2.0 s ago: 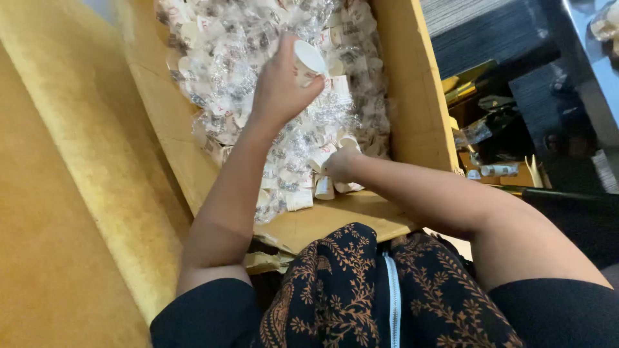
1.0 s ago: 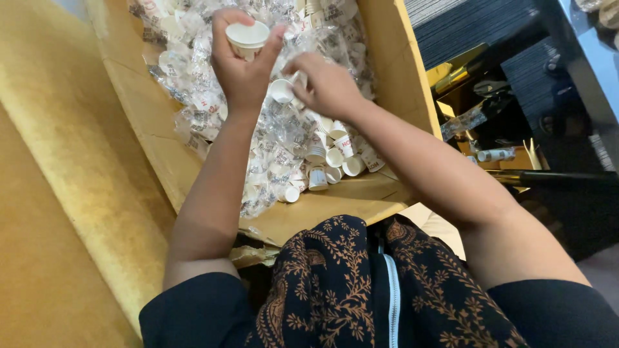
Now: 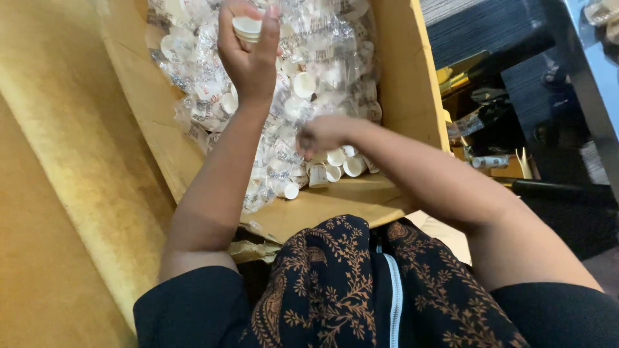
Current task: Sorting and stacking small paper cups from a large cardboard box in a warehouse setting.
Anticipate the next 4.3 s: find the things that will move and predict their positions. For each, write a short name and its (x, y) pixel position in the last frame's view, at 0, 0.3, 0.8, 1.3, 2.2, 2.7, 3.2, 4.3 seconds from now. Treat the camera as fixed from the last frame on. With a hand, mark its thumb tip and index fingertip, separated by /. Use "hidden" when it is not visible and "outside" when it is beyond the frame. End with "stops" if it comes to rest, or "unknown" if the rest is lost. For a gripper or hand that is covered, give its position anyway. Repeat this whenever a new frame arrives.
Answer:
stack of white paper cups: (248, 32) (285, 46) (305, 53) (309, 62) (296, 42) (264, 30) (289, 37) (315, 56)
small white paper cup: (352, 143) (352, 143) (351, 150) (326, 49) hidden hidden hidden hidden
small white paper cup: hidden hidden hidden hidden (325, 120) (314, 71) hidden hidden
small white paper cup: hidden hidden hidden hidden hidden hidden (324, 96) (324, 51)
left hand: (274, 12)/(259, 21) (312, 36)/(293, 32) (339, 63)/(312, 39) (334, 77)/(316, 22) (317, 29)/(307, 22) (287, 16)/(275, 13) (314, 27)/(298, 22) (333, 76)/(334, 16)
right hand: (307, 146)/(302, 148) (314, 102)/(304, 76) (324, 121)/(328, 100) (321, 44)/(314, 36) (325, 149)/(308, 139) (318, 91)/(317, 71) (324, 120)/(322, 117) (318, 52)/(330, 67)

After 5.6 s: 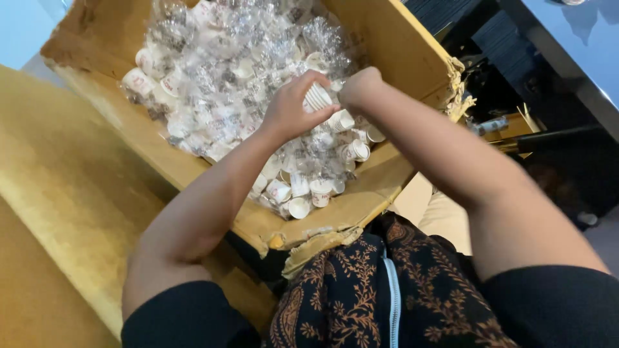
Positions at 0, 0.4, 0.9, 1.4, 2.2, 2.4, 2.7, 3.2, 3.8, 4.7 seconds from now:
stack of white paper cups: (315, 99) (319, 89) (303, 70) (304, 64) (300, 55) (306, 62) (319, 76) (309, 60) (313, 70) (304, 55)
crumpled clear plastic sleeves: hidden hidden hidden hidden hidden hidden hidden (324, 150) (324, 150) (296, 141)
left hand: (337, 111)/(325, 86) (341, 96)/(325, 68) (330, 79)/(307, 40) (332, 65)/(310, 49) (327, 62)/(310, 41) (335, 59)/(310, 45) (345, 79)/(331, 40) (333, 64)/(319, 35) (336, 68)/(320, 47) (331, 53)/(312, 22)
right hand: (356, 122)/(359, 108) (342, 119)/(346, 113) (339, 19)/(352, 7) (331, 130)/(333, 127) (342, 30)/(334, 50) (350, 119)/(368, 119) (346, 102)/(356, 89) (331, 46)/(329, 62) (345, 89)/(355, 85) (298, 118)/(297, 114)

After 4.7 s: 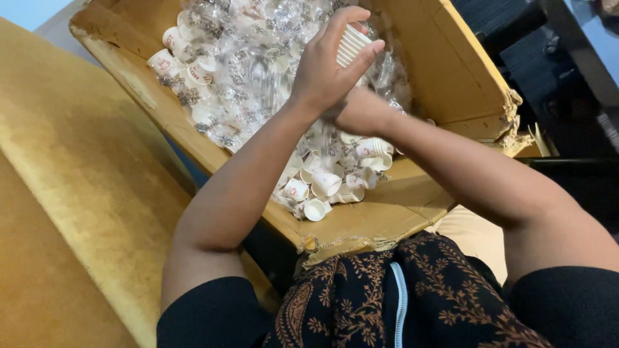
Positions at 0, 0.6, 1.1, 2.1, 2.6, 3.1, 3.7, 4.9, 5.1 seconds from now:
stack of white paper cups: (351, 47) (329, 27) (292, 21) (306, 25) (299, 23) (311, 22) (311, 46) (319, 56) (312, 46)
small white paper cup: hidden hidden hidden hidden hidden (297, 142) (332, 8) hidden hidden
small white paper cup: hidden hidden hidden hidden hidden hidden hidden (343, 46) (350, 2)
crumpled clear plastic sleeves: (324, 135) (371, 83) (373, 78) (339, 38) (359, 53) (375, 85) stops
left hand: (380, 48)/(364, 14) (357, 26)/(335, 4) (315, 11)/outside (333, 15)/outside (321, 12)/(306, 1) (335, 16)/outside (340, 53)/(315, 4) (340, 77)/(337, 28) (337, 59)/(324, 5)
right hand: (328, 112)/(326, 108) (328, 50)/(322, 34) (303, 187)/(286, 184) (278, 76)/(277, 70) (319, 98)/(306, 82) (302, 163)/(304, 152) (346, 4)/(339, 5) (341, 60)/(343, 50) (359, 5)/(350, 7)

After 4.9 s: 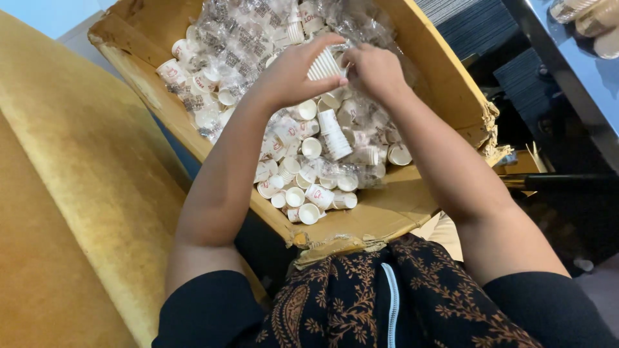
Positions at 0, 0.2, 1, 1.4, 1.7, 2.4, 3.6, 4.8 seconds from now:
stack of white paper cups: (322, 67) (316, 57) (295, 27) (310, 37) (312, 45) (326, 60) (313, 35) (322, 69)
small white paper cup: (346, 58) (353, 18) hidden hidden hidden hidden hidden hidden
small white paper cup: hidden hidden hidden (312, 119) (343, 64) (352, 41) hidden hidden
left hand: (341, 87)/(341, 41) (339, 70)/(329, 20) (322, 21)/(302, 12) (337, 40)/(315, 13) (334, 49)/(319, 17) (338, 81)/(345, 20) (330, 48)/outside (335, 82)/(341, 34)
right hand: (344, 71)/(346, 62) (362, 21)/(354, 22) (291, 157)/(286, 152) (318, 129)/(316, 120) (325, 77)/(339, 69) (339, 54)/(341, 52) (347, 35)/(327, 21) (368, 64)/(351, 47)

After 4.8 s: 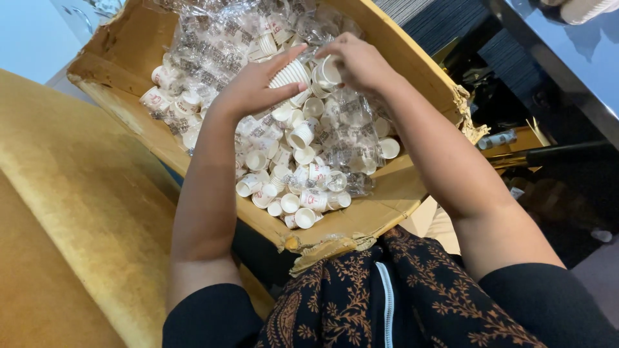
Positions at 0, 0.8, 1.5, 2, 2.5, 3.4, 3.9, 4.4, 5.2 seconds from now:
stack of white paper cups: (288, 78) (302, 107) (291, 71) (288, 81) (294, 68) (289, 67) (291, 75) (294, 75) (282, 82)
left hand: (302, 89)/(302, 42) (316, 109)/(328, 70) (302, 80)/(295, 25) (303, 85)/(304, 29) (303, 71)/(295, 23) (299, 78)/(299, 25) (308, 81)/(302, 28) (309, 85)/(308, 37) (294, 92)/(290, 49)
right hand: (337, 66)/(318, 53) (307, 105)/(297, 83) (311, 33)/(304, 41) (312, 47)/(306, 73) (292, 123)/(290, 116) (322, 18)/(303, 11) (306, 20)/(302, 27) (309, 92)/(307, 73) (305, 97)/(295, 90)

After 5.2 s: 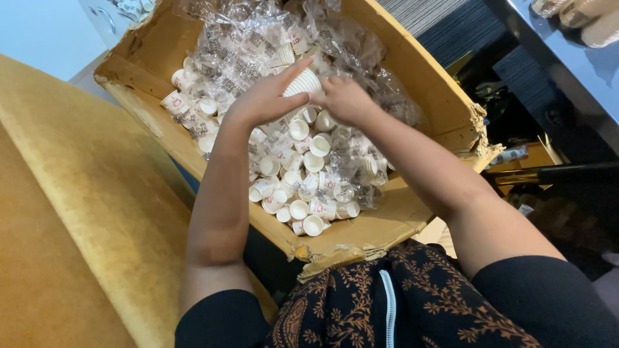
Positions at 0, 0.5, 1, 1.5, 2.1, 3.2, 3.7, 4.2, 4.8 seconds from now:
stack of white paper cups: (301, 87) (307, 89) (298, 88) (315, 82) (298, 62) (309, 71) (305, 72) (305, 64) (300, 76)
small white paper cup: hidden hidden hidden (317, 134) (338, 25) hidden hidden hidden hidden
left hand: (312, 98)/(311, 55) (314, 105)/(321, 63) (309, 92)/(304, 39) (327, 96)/(329, 48) (314, 76)/(304, 23) (321, 84)/(320, 35) (315, 79)/(311, 30) (313, 76)/(309, 28) (313, 84)/(311, 31)
right hand: (321, 103)/(311, 95) (315, 93)/(315, 83) (304, 63)/(297, 63) (312, 131)/(319, 120) (354, 10)/(337, 28) (324, 104)/(332, 78) (335, 34)/(316, 27) (329, 138)/(334, 127) (327, 37)/(321, 51)

